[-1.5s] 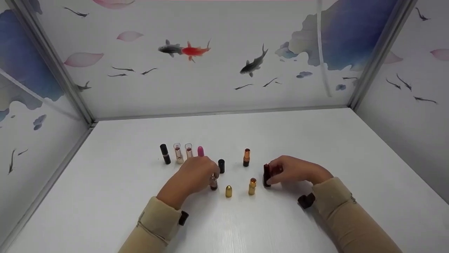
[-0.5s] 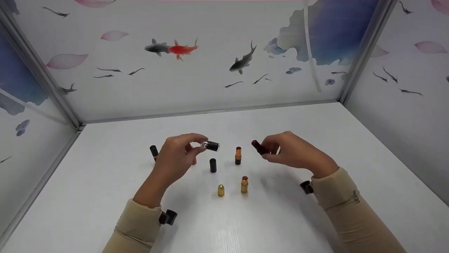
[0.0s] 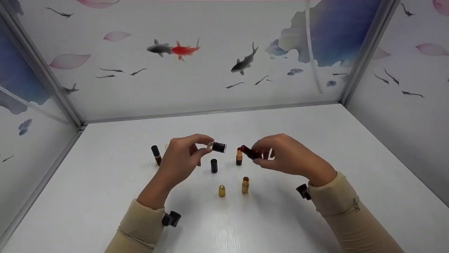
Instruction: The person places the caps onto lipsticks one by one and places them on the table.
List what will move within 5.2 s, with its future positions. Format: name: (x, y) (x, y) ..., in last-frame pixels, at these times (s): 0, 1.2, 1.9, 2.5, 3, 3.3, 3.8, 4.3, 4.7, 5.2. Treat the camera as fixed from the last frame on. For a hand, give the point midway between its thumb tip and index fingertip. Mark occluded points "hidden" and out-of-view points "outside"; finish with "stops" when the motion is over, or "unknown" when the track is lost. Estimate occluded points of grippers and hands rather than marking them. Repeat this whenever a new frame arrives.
black lipstick cap with clear top: (218, 147) (227, 155) (233, 160) (233, 162) (232, 162) (232, 162) (227, 154) (215, 143) (207, 145) (212, 144)
dark red lipstick tube: (250, 153) (244, 159) (247, 162) (247, 162) (247, 162) (246, 162) (241, 158) (227, 147) (208, 154) (212, 153)
left hand: (217, 147) (226, 154) (232, 162) (233, 165) (232, 165) (231, 165) (226, 153) (216, 142) (215, 140) (220, 142)
right hand: (256, 162) (251, 166) (249, 168) (248, 168) (247, 168) (247, 168) (246, 161) (250, 148) stops

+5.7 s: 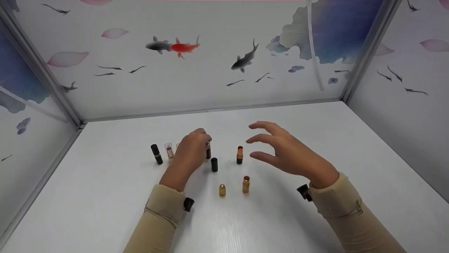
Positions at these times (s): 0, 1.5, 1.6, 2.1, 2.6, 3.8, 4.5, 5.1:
copper and black lipstick tube: (240, 155) (240, 155) (240, 155) (240, 155) (240, 155) (239, 155) (244, 157) (254, 162)
left hand: (214, 144) (221, 157) (222, 162) (217, 165) (222, 168) stops
right hand: (253, 151) (253, 148) (253, 149) (253, 150) (254, 151) (246, 159) (248, 161) (257, 166)

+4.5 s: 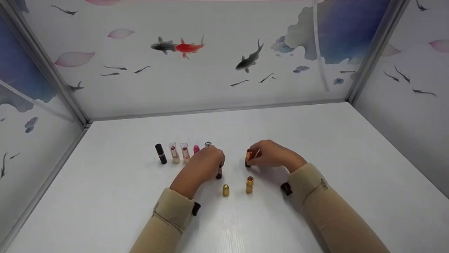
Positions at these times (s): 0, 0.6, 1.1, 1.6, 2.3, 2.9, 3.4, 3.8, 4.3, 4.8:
plain black lipstick cap: (219, 173) (219, 173) (219, 173) (220, 173) (219, 172) (231, 149) (232, 150) (234, 150) (236, 149) (238, 151)
copper and black lipstick tube: (248, 158) (258, 163) (258, 162) (265, 156) (258, 154) (256, 154) (255, 154) (254, 155) stops
left hand: (225, 169) (225, 169) (225, 170) (225, 170) (225, 169) (232, 151) (232, 149) (234, 149) (236, 149) (239, 150)
right hand: (252, 161) (260, 166) (261, 168) (268, 163) (264, 163) (262, 163) (260, 162) (259, 163) stops

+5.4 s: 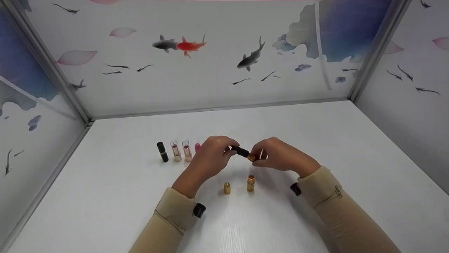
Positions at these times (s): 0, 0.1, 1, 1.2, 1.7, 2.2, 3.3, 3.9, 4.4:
copper and black lipstick tube: (253, 158) (252, 158) (249, 155) (248, 155) (249, 154) (250, 151) (247, 149) (248, 146) (245, 145)
right hand: (255, 164) (255, 163) (251, 160) (251, 159) (250, 159) (251, 156) (250, 155) (249, 150) (246, 149)

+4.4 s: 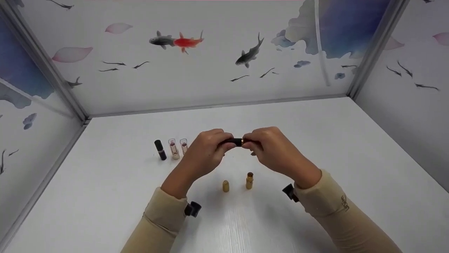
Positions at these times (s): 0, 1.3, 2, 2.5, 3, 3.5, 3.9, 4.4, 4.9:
plain black lipstick cap: (234, 142) (232, 142) (223, 145) (227, 144) (219, 142) stops
copper and black lipstick tube: (244, 143) (241, 148) (230, 151) (228, 154) (220, 151) stops
left hand: (238, 146) (234, 141) (229, 143) (232, 142) (224, 139) (224, 141) (226, 141) (225, 138) (235, 164)
right hand: (245, 147) (249, 151) (252, 137) (251, 141) unknown

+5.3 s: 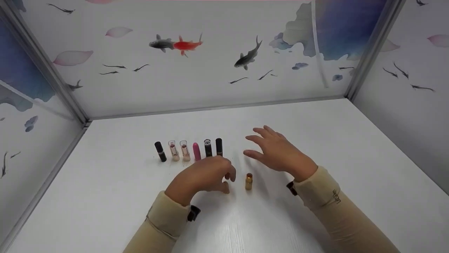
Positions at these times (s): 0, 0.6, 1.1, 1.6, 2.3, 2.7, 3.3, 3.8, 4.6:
gold bullet-shaped cap: (226, 185) (226, 185) hidden hidden hidden hidden (222, 169) (231, 152) (237, 156)
gold lipstick tube: (248, 181) (248, 181) (248, 181) (248, 181) (248, 181) (250, 176) (253, 167) (248, 160) (248, 160)
left hand: (234, 187) (231, 189) (231, 189) (231, 189) (231, 188) (231, 189) (231, 174) (234, 154) (239, 158)
right hand: (250, 146) (250, 147) (245, 147) (250, 179) (252, 187) (256, 181) (260, 172) (254, 167) (250, 166)

